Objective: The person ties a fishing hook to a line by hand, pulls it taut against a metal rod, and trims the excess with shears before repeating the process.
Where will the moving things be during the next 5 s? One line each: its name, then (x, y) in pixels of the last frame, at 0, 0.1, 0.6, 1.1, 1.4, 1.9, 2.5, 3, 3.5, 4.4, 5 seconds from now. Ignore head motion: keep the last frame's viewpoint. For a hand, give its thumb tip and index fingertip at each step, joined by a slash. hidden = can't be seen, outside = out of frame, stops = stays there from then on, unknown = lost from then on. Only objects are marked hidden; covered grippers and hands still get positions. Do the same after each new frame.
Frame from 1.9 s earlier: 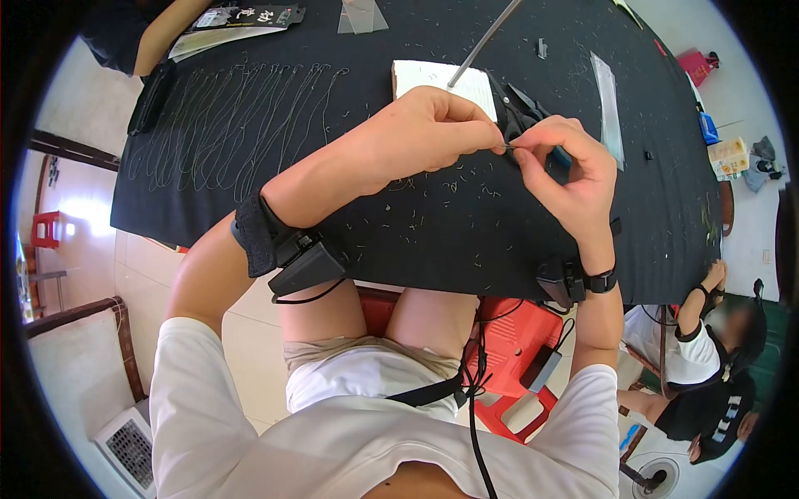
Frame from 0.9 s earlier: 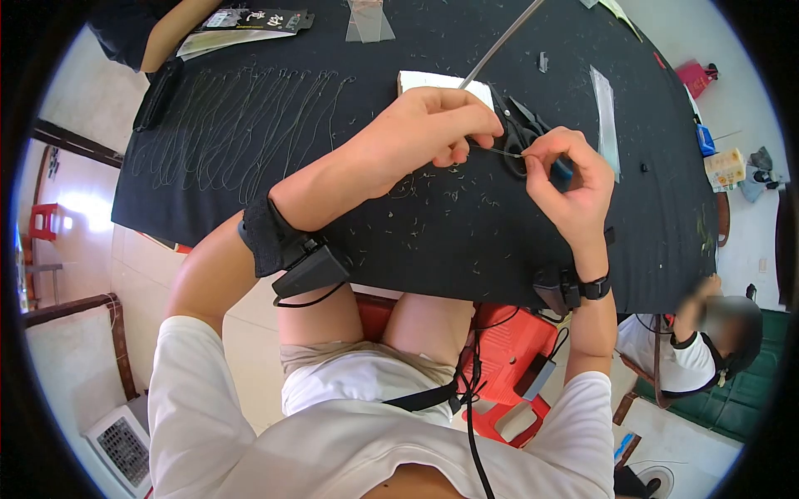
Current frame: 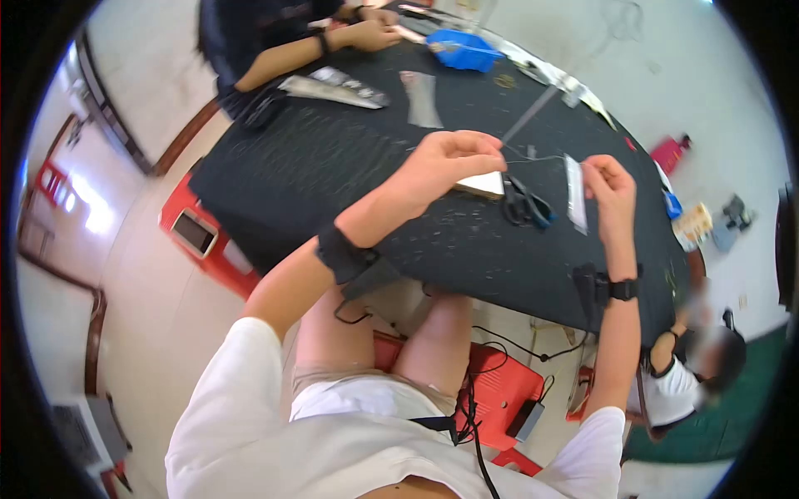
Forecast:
thin fishing line with hook: (539, 158) (512, 154) (335, 156) (250, 130) (244, 123) (250, 131) (249, 131) hidden hidden hidden hidden
left hand: (496, 162)/(499, 170) (462, 163)/(469, 165) (285, 181)/(291, 174) (218, 168)/(215, 163) (215, 155)/(211, 153) (221, 160)/(216, 162) (215, 167)/(207, 160) (352, 168)/(358, 158) (407, 197)/(414, 191) (402, 195)/(408, 193) (493, 191)/(497, 185)
right hand: (586, 166)/(584, 166) (576, 157)/(573, 157) (421, 129)/(421, 130) (312, 90)/(318, 95) (297, 92)/(301, 96) (295, 106)/(300, 107) (300, 95)/(308, 97) (483, 179)/(480, 182) (628, 254)/(626, 258) (636, 239)/(636, 244) (588, 217)/(594, 236)

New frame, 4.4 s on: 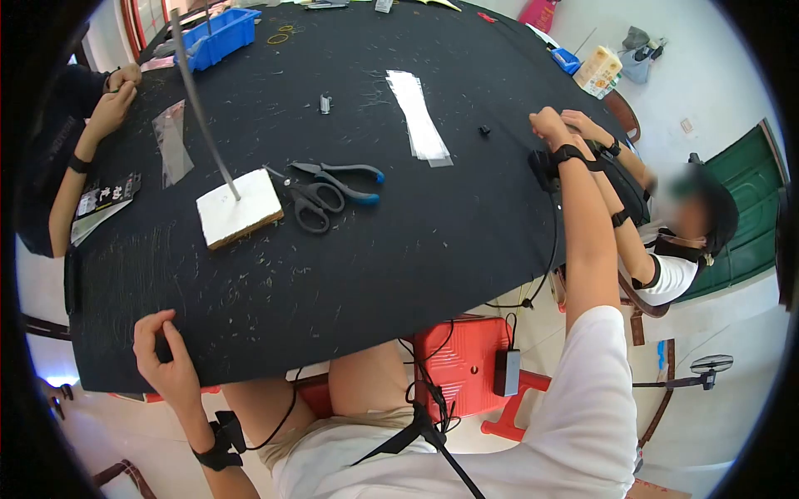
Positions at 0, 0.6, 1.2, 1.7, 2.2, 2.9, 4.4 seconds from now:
thin fishing line with hook: hidden (376, 204) (211, 206) (216, 172) (198, 215) (202, 214) (220, 191)
left hand: (165, 324)/(168, 316) (153, 359)/(155, 338) (204, 223)/(257, 246) (188, 197)/(237, 214) (171, 189)/(220, 182) (172, 187)/(218, 175) (226, 217)/(235, 209)
right hand: (535, 125)/(538, 131) (393, 195)/(423, 219) (209, 180)/(250, 204) (256, 183)/(249, 199) (235, 253)/(221, 256) (226, 260)/(226, 261) (245, 198)/(240, 209)

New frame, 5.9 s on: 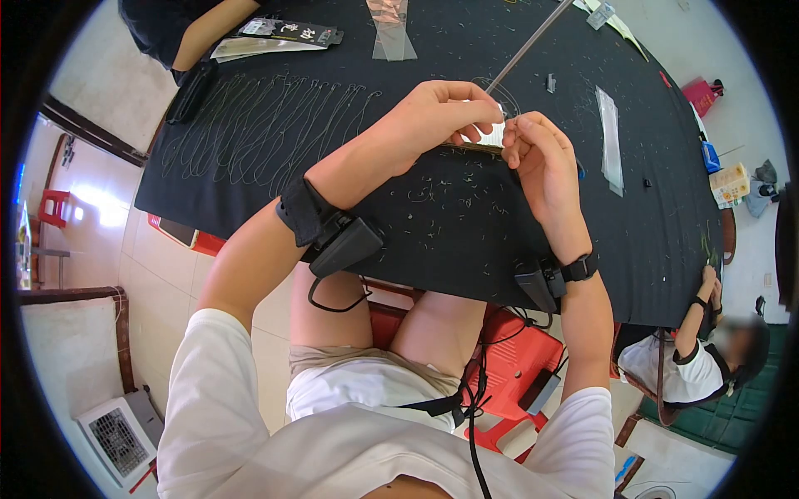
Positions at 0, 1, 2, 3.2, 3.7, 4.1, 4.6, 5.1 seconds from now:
left hand: (497, 110)/(496, 121) (505, 112)/(504, 117) (496, 101)/(501, 103) (503, 114)/(505, 114) unknown
right hand: (527, 120)/(512, 124) (514, 124)/(500, 128) (509, 127)/(493, 130) (520, 123)/(501, 126) (513, 129)/(500, 123) stops

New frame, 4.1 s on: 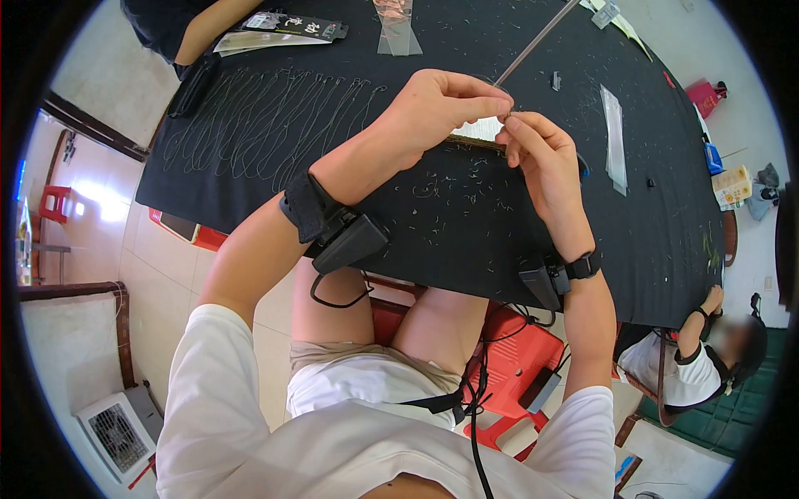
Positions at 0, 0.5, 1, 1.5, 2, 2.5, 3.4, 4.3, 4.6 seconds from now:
left hand: (505, 106)/(506, 103) (504, 106)/(502, 103) (501, 111)/(496, 110) (501, 120)/(497, 118) (502, 119)/(498, 117) (503, 116)/(499, 114) (502, 128)/(498, 125) (501, 121)/(500, 120) (500, 114)/(498, 113)

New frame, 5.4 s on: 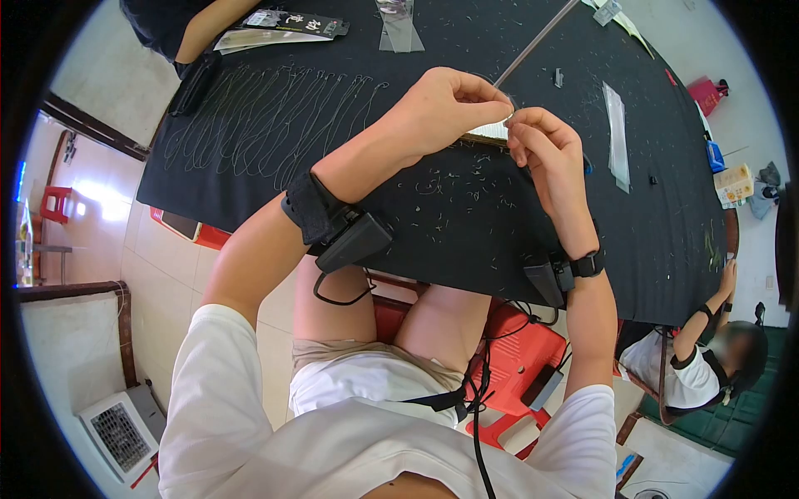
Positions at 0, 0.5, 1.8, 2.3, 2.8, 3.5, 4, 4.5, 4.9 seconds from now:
left hand: (506, 111)/(503, 111) (511, 111)/(508, 113) (510, 110)/(508, 108) (514, 107)/(514, 106) (513, 107)/(513, 107) (519, 107)/(518, 108) (519, 107)/(520, 109) (522, 111)/(513, 115) (518, 110)/(512, 113)
right hand: (519, 126)/(509, 122) (518, 125)/(508, 119) (526, 122)/(516, 121) (524, 122)/(512, 121) (524, 123)/(512, 120) (524, 124)/(511, 119) (528, 125)/(518, 118) (520, 128)/(519, 122) (520, 130)/(527, 126)

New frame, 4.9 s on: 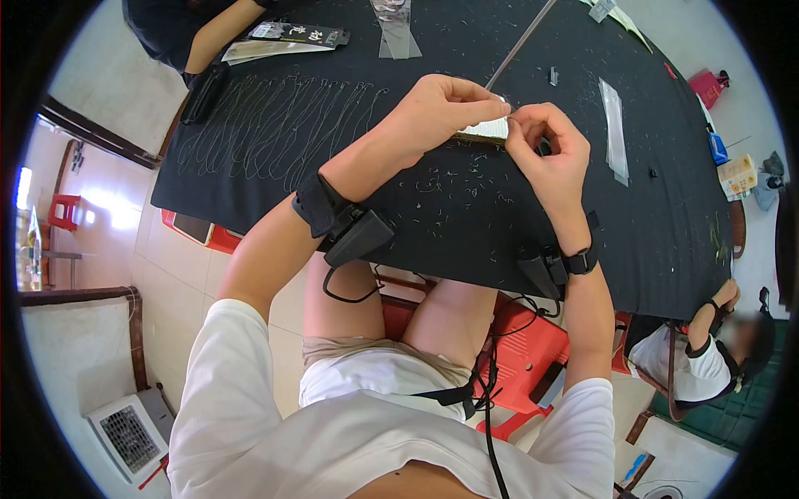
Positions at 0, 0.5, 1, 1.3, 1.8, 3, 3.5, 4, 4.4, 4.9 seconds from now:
thin fishing line with hook: (506, 106) (505, 104) (508, 109) (507, 107) (507, 107) (507, 109) (513, 107) (514, 103) (506, 88) (456, 116)
left hand: (505, 108)/(502, 111) (502, 105)/(501, 110) (505, 107)/(502, 115) (504, 108)/(502, 114) (503, 108)/(503, 117) (503, 108)/(501, 116) (505, 103)/(507, 112) (501, 97)/(509, 104) (481, 63)/(505, 56) (468, 55)/(461, 10)
right hand: (510, 127)/(516, 123) (511, 124)/(517, 117) (510, 126)/(518, 119) (510, 126)/(518, 119) (510, 126)/(517, 120) (510, 125)/(516, 118) (518, 122)/(525, 119) (523, 120)/(528, 116) (515, 126)/(522, 123) (488, 163)/(494, 154)

